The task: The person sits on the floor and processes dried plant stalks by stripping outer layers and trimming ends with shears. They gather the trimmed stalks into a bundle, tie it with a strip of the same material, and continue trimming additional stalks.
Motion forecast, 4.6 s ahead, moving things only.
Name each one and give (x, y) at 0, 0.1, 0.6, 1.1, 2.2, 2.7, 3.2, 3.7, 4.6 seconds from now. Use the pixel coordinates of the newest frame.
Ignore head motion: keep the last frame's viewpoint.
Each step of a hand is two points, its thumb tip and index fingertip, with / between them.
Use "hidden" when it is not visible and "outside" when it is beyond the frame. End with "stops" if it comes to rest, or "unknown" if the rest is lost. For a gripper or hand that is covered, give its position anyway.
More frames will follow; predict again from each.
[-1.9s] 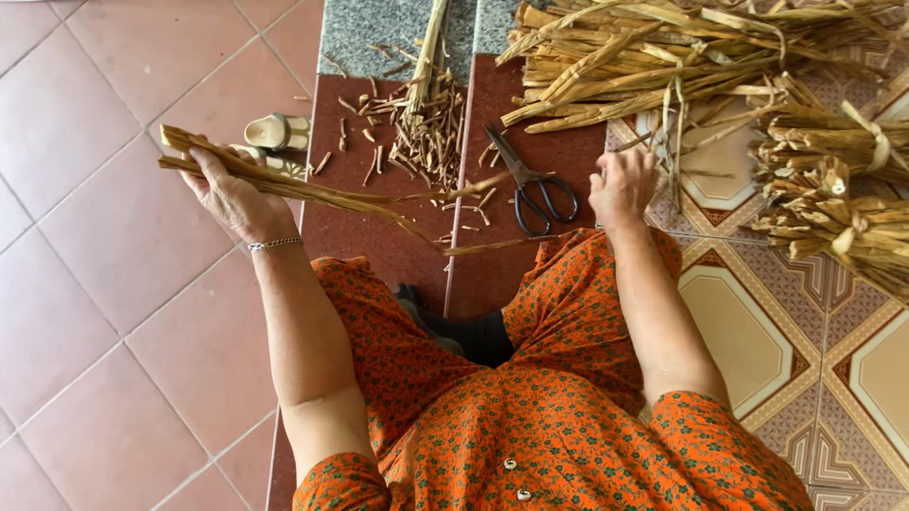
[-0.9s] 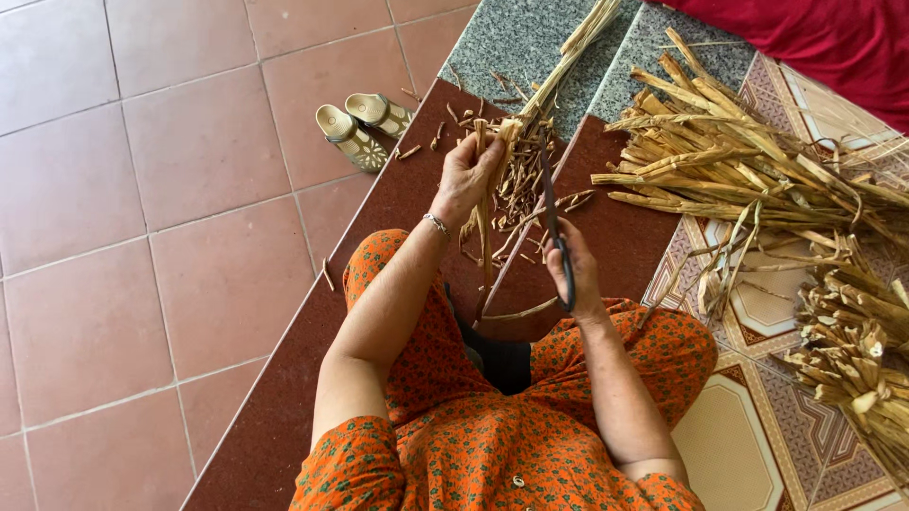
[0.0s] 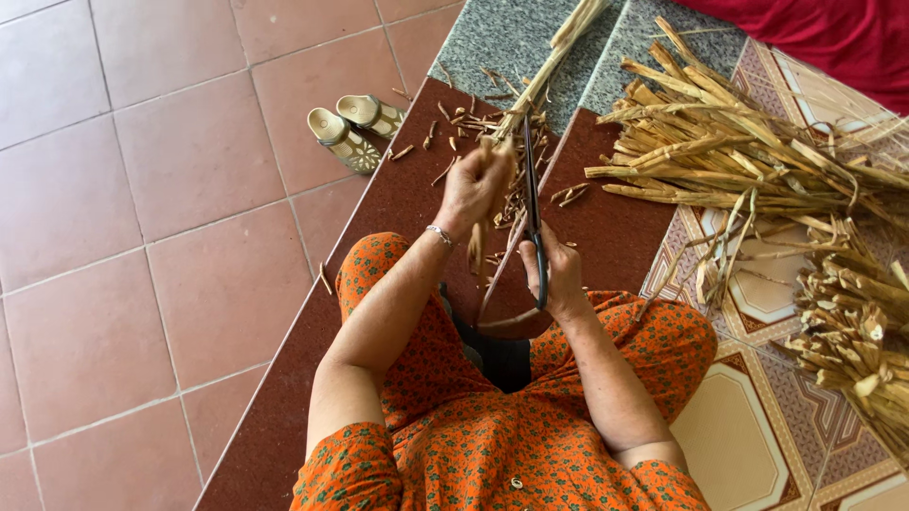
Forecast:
black-handled shears: (534, 220) (542, 226) (590, 243) (591, 260) (596, 247) (598, 253) (578, 229) (522, 209) (556, 216)
small bunch of dried stalks: (483, 192) (468, 192) (386, 141) (451, 181) (411, 168) (440, 184) (455, 184) (465, 196) (406, 166)
left hand: (502, 156)/(505, 161) (477, 141)/(486, 147) (400, 107)/(407, 119) (478, 165)/(476, 148) (373, 103)/(394, 103) (433, 126)/(446, 126) (449, 130)/(468, 124) (487, 156)/(483, 146) (386, 108)/(396, 108)
right hand: (522, 239)/(529, 216) (527, 237)/(540, 216) (598, 259)/(599, 239) (621, 210)/(624, 204) (593, 266)/(607, 247) (609, 274)/(622, 249) (576, 247)/(572, 229) (508, 240)/(527, 193) (539, 235)/(560, 212)

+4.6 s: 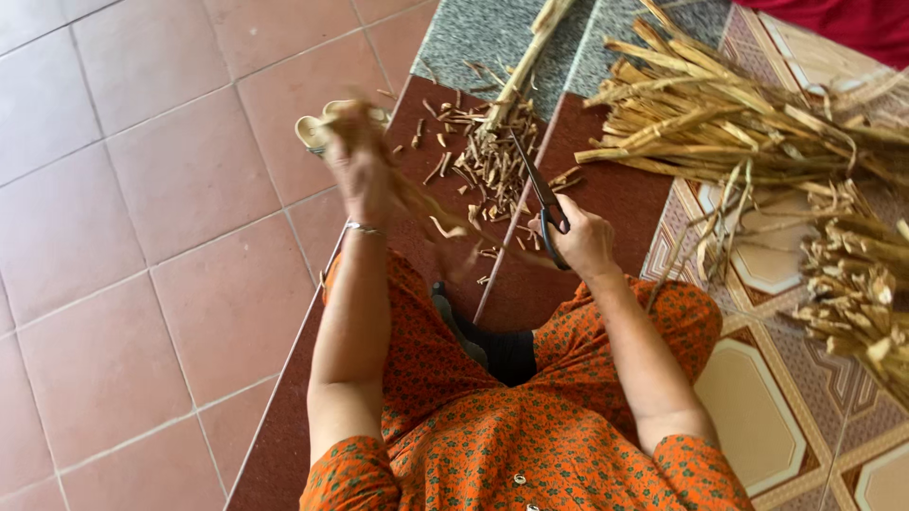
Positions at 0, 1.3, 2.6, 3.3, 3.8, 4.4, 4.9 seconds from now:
black-handled shears: (547, 203) (581, 225) (581, 225) (581, 225) (578, 227) (582, 220) (570, 214)
small bunch of dried stalks: (386, 170) (448, 174) (418, 175) (447, 188) (368, 170) (388, 186) (419, 191)
long pale dried stalk: hidden hidden (647, 132) (780, 202) (746, 195) stops
left hand: (359, 114)/(369, 113) (477, 158)/(485, 151) (387, 120)/(404, 126) (440, 140)/(449, 144) (311, 127)/(323, 120) (361, 137)/(370, 137) (411, 145)/(421, 148)
right hand: (531, 224)/(551, 199) (563, 156)/(567, 147) (602, 170)/(628, 157) (776, 253)/(776, 255) (592, 245)/(598, 226) (594, 240)/(605, 208) (570, 220)/(568, 212)

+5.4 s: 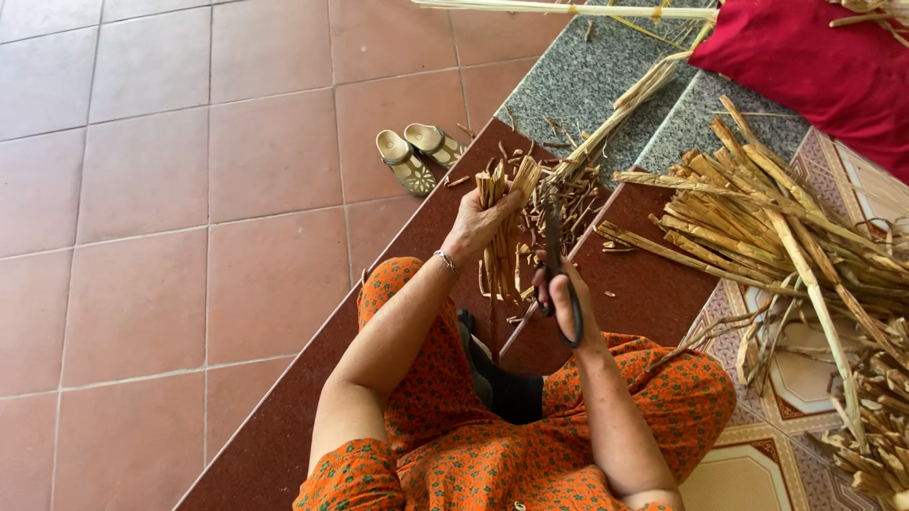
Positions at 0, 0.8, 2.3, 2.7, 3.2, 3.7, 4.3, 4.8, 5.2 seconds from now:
black-handled shears: (554, 263) (551, 263) (615, 309) stops
small bunch of dried stalks: (500, 234) (500, 239) (473, 227) (518, 226) (492, 203) (496, 236) (505, 251) (470, 231) (488, 245)
brown dried stalk: (689, 263) (689, 263) (672, 279) (608, 233) (565, 232) (596, 241) (598, 224) (571, 232) (582, 234)
left hand: (517, 196)/(520, 195) (523, 202)/(527, 203) (506, 214)/(505, 200) (549, 214)/(546, 216) (516, 195)/(503, 161) (530, 243)/(543, 210) (543, 247)/(540, 246) (517, 238)/(520, 200) (522, 225)/(526, 222)
right hand: (560, 284)/(540, 256) (543, 271)/(543, 258) (651, 271)/(654, 256) (596, 241)/(614, 238) (562, 248)/(564, 236) (599, 253)/(594, 237) (604, 222)/(602, 225) (567, 235)/(566, 234) (570, 225)/(572, 225)

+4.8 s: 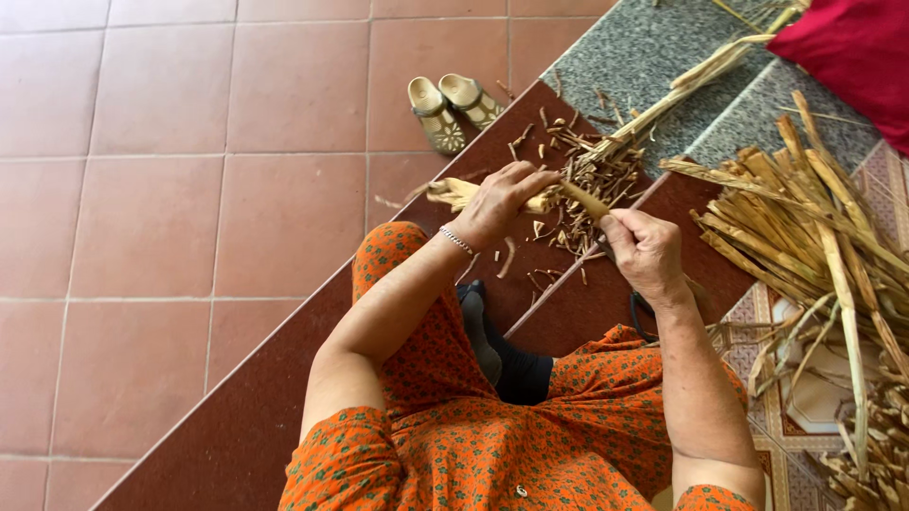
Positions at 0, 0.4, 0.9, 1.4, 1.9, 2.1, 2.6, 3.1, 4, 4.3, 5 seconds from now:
small bunch of dried stalks: (497, 199) (513, 216) (530, 219) (554, 231) (573, 252) (573, 252) (548, 205) (526, 213) (435, 159) (463, 174) (537, 212)
long pale dried stalk: (848, 315) (848, 315) (848, 315) (848, 315) (848, 315) (848, 315) (848, 315) (848, 315) (848, 315) outside (813, 289)
brown dried stalk: (604, 213) (616, 217) (602, 234) (619, 237) (619, 242) (615, 245) (599, 219) (592, 212) hidden hidden hidden
left hand: (545, 212)/(556, 172) (552, 199)/(557, 197) (555, 217)/(570, 195) (592, 247)/(594, 219) (601, 252)/(610, 231) (604, 250)/(604, 236) (589, 200)/(588, 191) (550, 156)/(557, 160) (441, 99)/(440, 105) (489, 143)/(485, 117) (560, 228)/(607, 191)
right hand: (600, 215)/(599, 214) (605, 206)/(607, 206) (601, 239)/(597, 231) (616, 229)/(616, 226) (612, 221)/(613, 224) (612, 223)/(613, 226) (599, 213)/(599, 209) (579, 205)/(579, 195) (763, 260)/(765, 259) (794, 284)/(806, 284) (636, 255)/(640, 233)

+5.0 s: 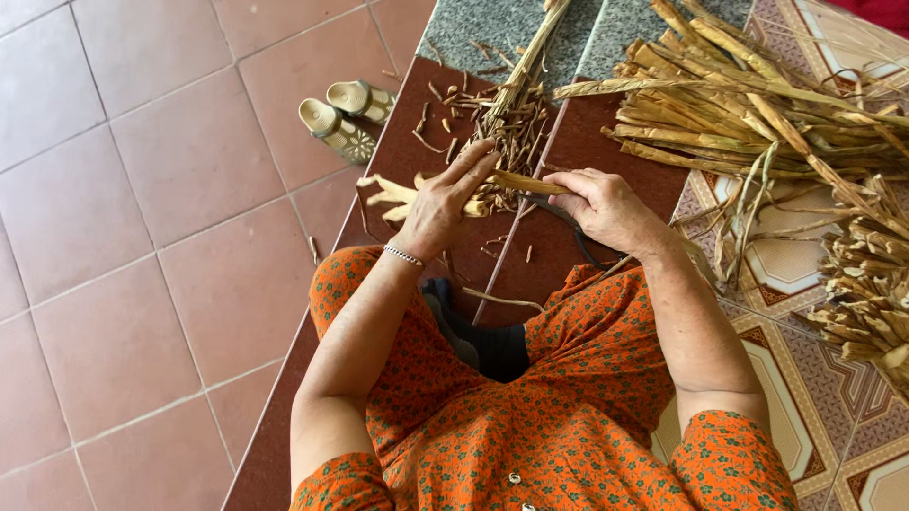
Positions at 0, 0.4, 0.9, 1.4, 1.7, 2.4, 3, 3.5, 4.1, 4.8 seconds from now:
small bunch of dried stalks: (440, 202) (427, 198) (446, 210) (431, 208) (454, 207) (477, 187) (471, 199) (437, 199) (447, 196) (458, 201)
long pale dried stalk: (625, 213) (588, 220) (602, 194) (531, 215) outside outside outside (437, 250) (525, 230) (510, 235)
left hand: (472, 205)/(492, 154) (473, 198)/(489, 161) (478, 203)/(491, 171) (474, 188)/(472, 164) (504, 187)/(501, 171) (521, 183)/(520, 169) (515, 182)/(520, 161) (477, 178)/(476, 162) (475, 182)/(478, 172) (488, 186)/(484, 178)
right hand: (550, 200)/(545, 177) (549, 202)/(540, 207) (553, 175)/(553, 170) (538, 188)/(538, 177) (564, 159)/(560, 163) (590, 173)/(591, 187) (562, 184)/(568, 193) (496, 221)/(502, 209) (487, 214)/(480, 173) (486, 194)/(487, 183)

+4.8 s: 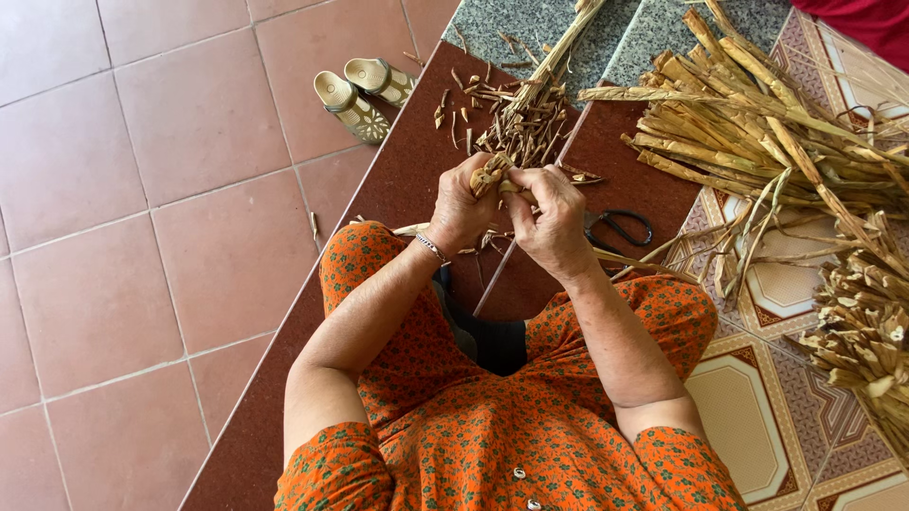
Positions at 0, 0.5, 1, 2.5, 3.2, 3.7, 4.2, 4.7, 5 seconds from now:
small bunch of dried stalks: (476, 192) (477, 194) (471, 183) (439, 184) (443, 192) (488, 194) (494, 188) (500, 187) (504, 188)
long pale dried stalk: (547, 224) (549, 212) (535, 183) (582, 187) (575, 173) (582, 209) (575, 207) (555, 223) (541, 219)
left hand: (507, 180)/(505, 171) (505, 176)/(504, 178) (489, 141)/(495, 127) (493, 185)/(489, 162) (495, 184)/(499, 157) (531, 190)/(536, 178) (538, 184)/(536, 175) (541, 184)/(535, 180) (538, 176)/(534, 180)
right hand: (507, 187)/(511, 176) (515, 175)/(519, 172) (527, 176)/(517, 165) (550, 185)/(559, 161) (558, 182)/(567, 165) (573, 204)/(579, 223) (572, 205)/(578, 208) (533, 217)/(538, 186) (519, 209)/(524, 181)

